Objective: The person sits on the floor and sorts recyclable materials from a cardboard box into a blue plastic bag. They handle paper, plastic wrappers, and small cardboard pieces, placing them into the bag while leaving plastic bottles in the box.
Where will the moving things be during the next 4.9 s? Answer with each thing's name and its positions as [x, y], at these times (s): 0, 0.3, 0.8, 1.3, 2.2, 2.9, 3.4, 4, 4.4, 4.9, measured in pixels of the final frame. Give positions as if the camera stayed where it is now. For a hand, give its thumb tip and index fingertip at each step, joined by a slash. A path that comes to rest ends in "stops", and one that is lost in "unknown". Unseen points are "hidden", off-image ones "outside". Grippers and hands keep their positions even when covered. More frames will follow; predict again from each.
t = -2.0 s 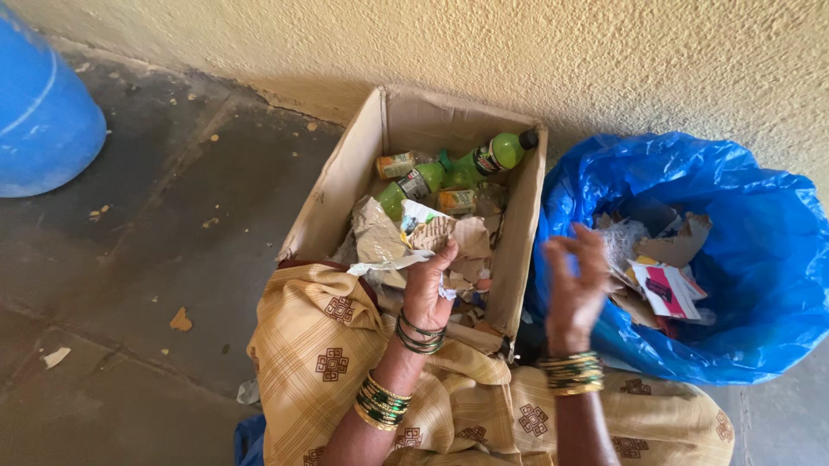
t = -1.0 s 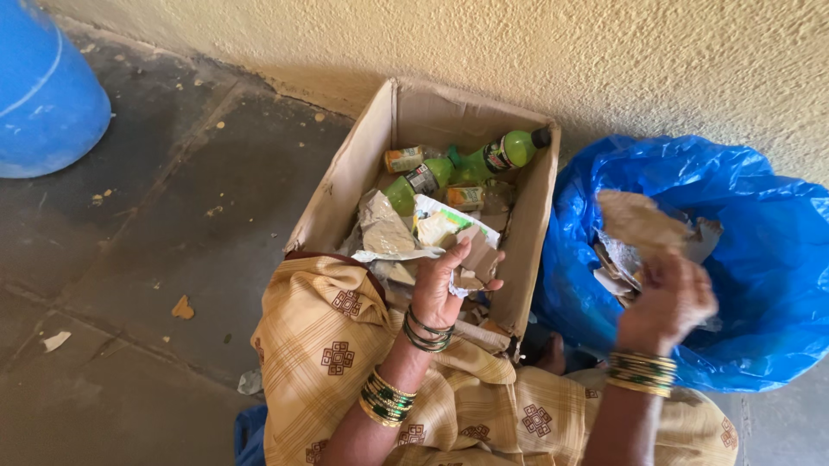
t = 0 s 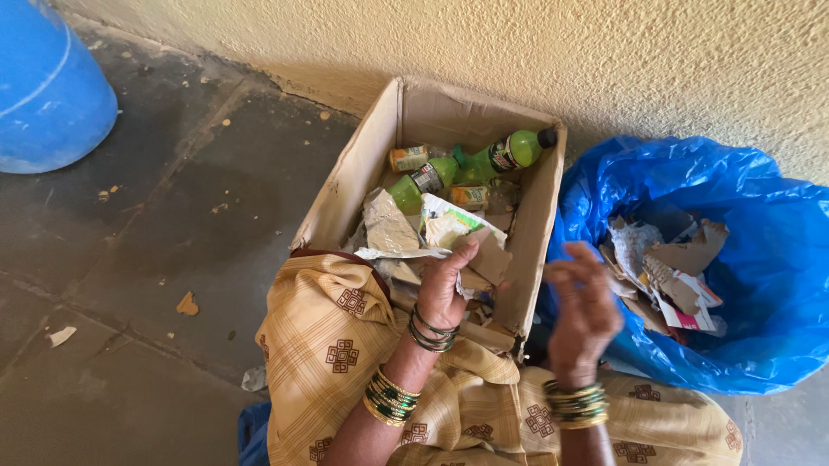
handful of paper and cardboard scraps: [461, 246] [465, 244] [464, 246] [469, 253] [474, 254] [473, 255] [481, 258] [488, 268] stops
small brown cardboard piece: [490, 256] [491, 256] [496, 256] [528, 248] hidden hidden hidden hidden hidden hidden
yellowish paper scrap: [443, 230] [447, 228] [453, 231] [465, 238] [472, 240] [469, 239] [479, 245] [509, 251] [628, 246] [656, 274]
green and white packet: [459, 223] [464, 221] [469, 224] [480, 231] [489, 234] [485, 239] [497, 242] [493, 242] [509, 249] [502, 247]
long white paper strip: [400, 254] [397, 251] [402, 253] [419, 260] [424, 266] [418, 262] [433, 257] [440, 256] [438, 256] [430, 261]
left hand: [472, 247]/[478, 232] [474, 246]/[480, 229] [479, 246]/[468, 223] [490, 246]/[491, 249] [494, 254]/[495, 250] [487, 252]/[490, 241] [501, 263]/[511, 246] [510, 287]/[513, 251] [512, 281]/[525, 258] [503, 272]/[511, 256]
right hand: [561, 274]/[562, 266] [671, 278]/[693, 270] [490, 272]/[517, 254] [553, 257]/[549, 258] [546, 288]/[557, 270] [540, 285]/[538, 275] [643, 272]/[667, 257] [519, 261]/[524, 252] [633, 255]/[638, 246] [557, 292]/[568, 268]

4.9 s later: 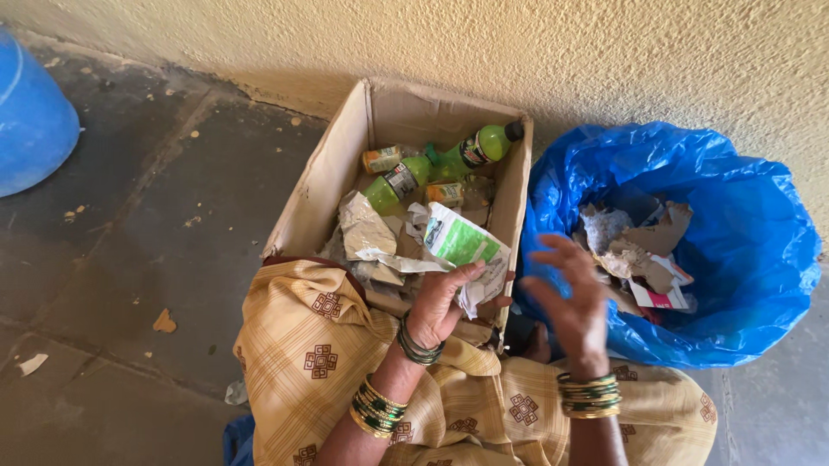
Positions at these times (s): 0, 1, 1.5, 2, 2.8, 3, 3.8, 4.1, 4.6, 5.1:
handful of paper and cardboard scraps: [464, 263] [453, 265] [462, 267] [442, 265] [460, 248] [466, 249] [449, 250] [451, 269] [454, 268] [465, 275]
crumpled white paper scrap: [483, 287] [492, 267] [622, 251] hidden hidden hidden hidden hidden hidden hidden
green and white packet: [465, 245] [458, 244] [466, 250] [485, 241] [652, 262] [637, 265] stops
long white paper strip: [403, 263] [392, 276] [400, 266] [415, 246] [431, 231] [436, 231] [424, 223] [418, 267] [429, 265] [620, 198]
left hand: [475, 269]/[483, 253] [460, 250]/[475, 246] [475, 265]/[492, 252] [481, 278]/[483, 249] [479, 272]/[484, 252] [482, 276]/[486, 261] [479, 260]/[481, 242] [459, 246]/[482, 244] [479, 270]/[484, 273] [433, 237]/[477, 242]
right hand: [528, 285]/[537, 261] [514, 273]/[517, 269] [618, 252]/[631, 242] [516, 237]/[520, 233] [715, 265]/[749, 249] [600, 254]/[611, 231] [639, 250]/[658, 237] [546, 267]/[557, 246] [469, 262]/[474, 246] [633, 234]/[636, 231]

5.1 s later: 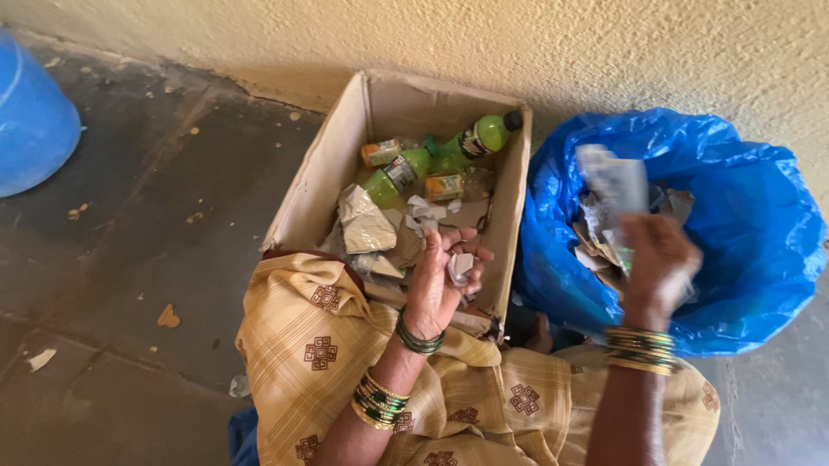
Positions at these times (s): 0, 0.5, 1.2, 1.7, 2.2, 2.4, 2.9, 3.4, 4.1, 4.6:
long white paper strip: [615, 185] [648, 282] hidden hidden hidden hidden hidden hidden hidden hidden
bunch of wrappers and cardboard scraps: [364, 224] [364, 224] [364, 224] [350, 227] [353, 234] [361, 242] [377, 215] [466, 176] [482, 163] [441, 183]
red card: hidden hidden hidden hidden hidden hidden hidden [433, 194] [436, 171] hidden
bubble wrap piece: hidden hidden hidden hidden hidden hidden hidden [461, 90] [508, 121] [450, 164]
left hand: [426, 229]/[471, 233] [416, 231]/[467, 224] [309, 193]/[301, 176] [315, 203]/[284, 189] [316, 207]/[278, 187] [314, 207]/[277, 188] [312, 204]/[278, 190] [364, 215]/[346, 195] [406, 203]/[392, 189] [444, 211]/[436, 186]
right hand: [629, 222]/[633, 219] [495, 276]/[501, 256] [575, 228]/[595, 208] [376, 272]/[351, 221] [359, 290]/[345, 274] [351, 291]/[342, 281] [387, 219]/[387, 205] [481, 169]/[476, 163] [490, 187]/[492, 177] [442, 221]/[441, 205]

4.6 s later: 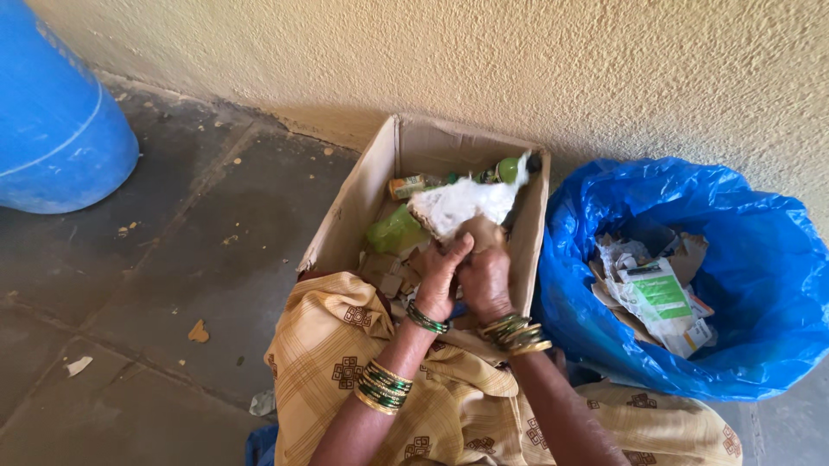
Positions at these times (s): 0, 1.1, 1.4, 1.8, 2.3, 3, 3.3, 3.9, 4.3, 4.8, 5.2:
bunch of wrappers and cardboard scraps: [464, 217] [449, 243] [452, 245] [445, 249] [450, 251] [449, 253] [449, 255] [453, 253] [441, 251] [439, 258] [453, 263]
flat tan cardboard piece: hidden [500, 247] [510, 254] [552, 229] [670, 258] [634, 290] stops
red card: hidden [485, 229] [488, 224] [495, 236] [503, 243] [515, 254] [577, 256] [645, 279] stops
clear plastic film strip: hidden hidden hidden hidden hidden hidden hidden hidden [453, 245] [457, 245] [482, 245]
bubble wrap piece: [473, 201] [446, 229] [452, 233] [449, 237] [457, 240] [464, 244] [467, 243] [468, 244] [478, 234] [490, 222] [500, 212]
clear plastic pouch with green label: hidden [470, 292] [473, 294] [467, 295] [469, 303] [467, 309] [470, 307] [471, 309] [474, 314] [476, 321] [479, 326]
left hand: [466, 244]/[459, 221] [435, 254]/[428, 232] [435, 259]/[421, 234] [438, 259]/[424, 231] [434, 262]/[430, 247] [440, 265]/[437, 241] [438, 265]/[431, 241] [439, 262]/[437, 243] [446, 263]/[438, 237] [456, 269]/[447, 242] [466, 272]/[459, 249]
right hand: [462, 254]/[463, 239] [504, 265]/[514, 253] [518, 254]/[526, 247] [588, 244]/[593, 240] [698, 293]/[718, 285] [529, 259]/[539, 239] [601, 269]/[614, 254] [678, 288]/[713, 272] [464, 280]/[486, 239] [485, 249]/[487, 247] [516, 229]/[517, 232]

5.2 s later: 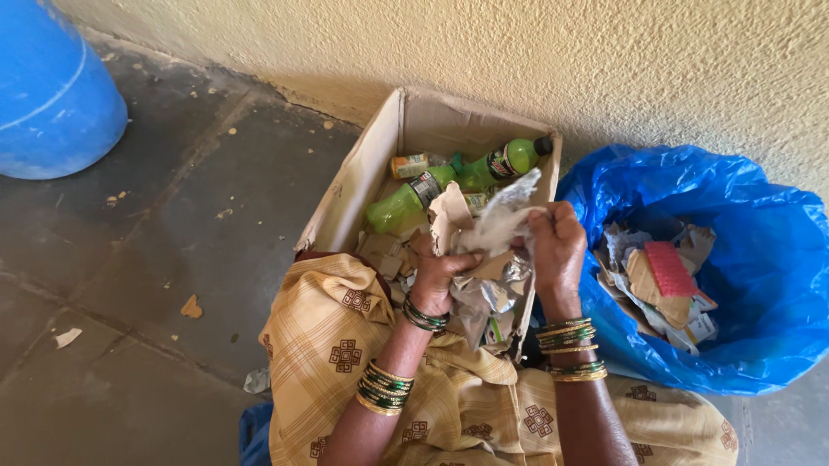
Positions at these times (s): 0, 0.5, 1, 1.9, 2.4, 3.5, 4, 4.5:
clear plastic film strip: [496, 228] [517, 221] [671, 214] [703, 317] stops
foil-lined tan wrapper: [509, 272] [505, 264] [505, 253] [523, 247] [685, 238] [664, 258] stops
bubble wrap piece: [514, 194] [500, 199] [482, 197] [477, 197] [480, 201] [515, 197] [706, 212] [656, 238]
clear plastic pouch with green label: [487, 311] [476, 312] [475, 316] [475, 308] [474, 300] [480, 305] [479, 305] [478, 298]
left hand: [476, 256]/[469, 231] [471, 258]/[463, 226] [465, 257]/[449, 220] [461, 256]/[449, 220] [459, 255]/[447, 220] [465, 259]/[455, 224] [461, 257]/[444, 220] [459, 253]/[447, 224]
right hand: [532, 212]/[533, 215] [565, 205]/[560, 204] [728, 221]/[735, 220] [548, 231]/[546, 236] [708, 259]/[701, 258] [541, 199]/[540, 198] [728, 224]/[726, 230] [528, 253]/[535, 240]

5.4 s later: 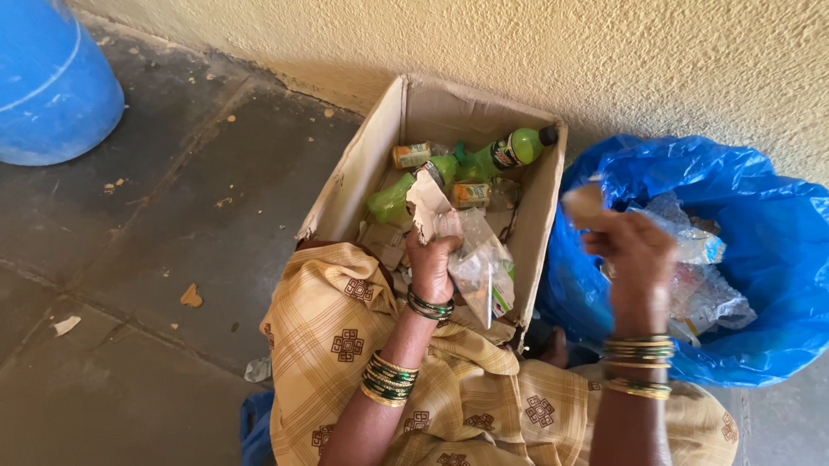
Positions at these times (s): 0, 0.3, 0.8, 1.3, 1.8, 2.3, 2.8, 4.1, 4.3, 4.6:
bunch of wrappers and cardboard scraps: [456, 239] [454, 240] [441, 227] [434, 226] [427, 221] [432, 224] [436, 223] [415, 215] stops
clear plastic pouch with green label: [482, 274] [487, 269] [478, 262] [475, 267] [513, 246] [690, 218] [735, 261] [735, 261] [735, 261] hidden
clear bubble wrap sheet: hidden hidden hidden hidden [479, 250] [479, 268] [482, 271] [626, 237] [686, 238] [675, 250]
left hand: [457, 240]/[445, 213] [456, 237]/[438, 211] [452, 234]/[435, 210] [447, 227]/[428, 208] [447, 229]/[431, 210] [449, 229]/[433, 209] stops
right hand: [613, 221]/[603, 223] [643, 240]/[644, 235] [488, 280]/[497, 269] [504, 275]/[511, 270] [554, 254]/[563, 241] [694, 269]/[704, 251] [695, 268]/[715, 257] [686, 282]/[689, 278] [750, 275]/[755, 272] [730, 276]/[757, 268]

